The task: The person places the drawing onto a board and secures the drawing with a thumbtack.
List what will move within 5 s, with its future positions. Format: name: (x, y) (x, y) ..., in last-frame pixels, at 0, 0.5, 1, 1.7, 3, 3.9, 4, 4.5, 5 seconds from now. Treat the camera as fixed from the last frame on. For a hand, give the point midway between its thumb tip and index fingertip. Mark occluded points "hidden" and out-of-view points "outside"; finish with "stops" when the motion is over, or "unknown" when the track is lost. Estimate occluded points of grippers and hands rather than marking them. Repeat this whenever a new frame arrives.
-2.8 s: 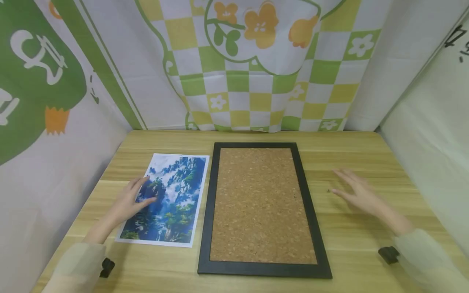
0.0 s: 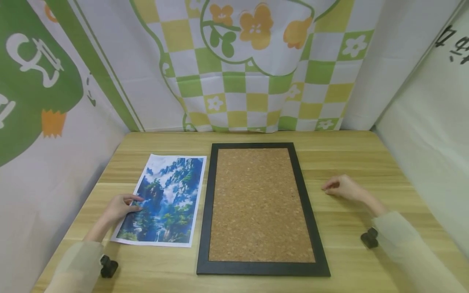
landscape drawing with white border: (164, 198) (161, 195) (164, 185) (198, 179) (254, 194) (258, 200) stops
left hand: (148, 204) (139, 200) (142, 194) (172, 189) (225, 200) (231, 206) (231, 206) (231, 205) (227, 205)

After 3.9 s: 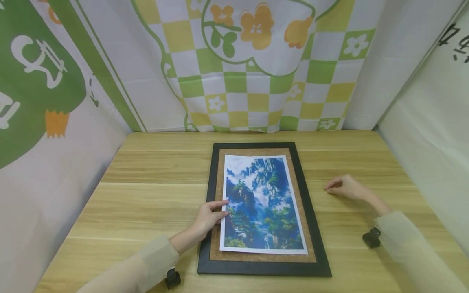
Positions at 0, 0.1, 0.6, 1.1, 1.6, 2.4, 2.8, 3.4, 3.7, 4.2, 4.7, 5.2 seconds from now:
small metal thumbtack: (325, 190) (325, 190) (326, 191) (325, 190) (301, 164) (266, 156) (260, 156) stops
right hand: (328, 189) (328, 189) (329, 190) (328, 189) (305, 165) (269, 155) (263, 154) (260, 155) stops

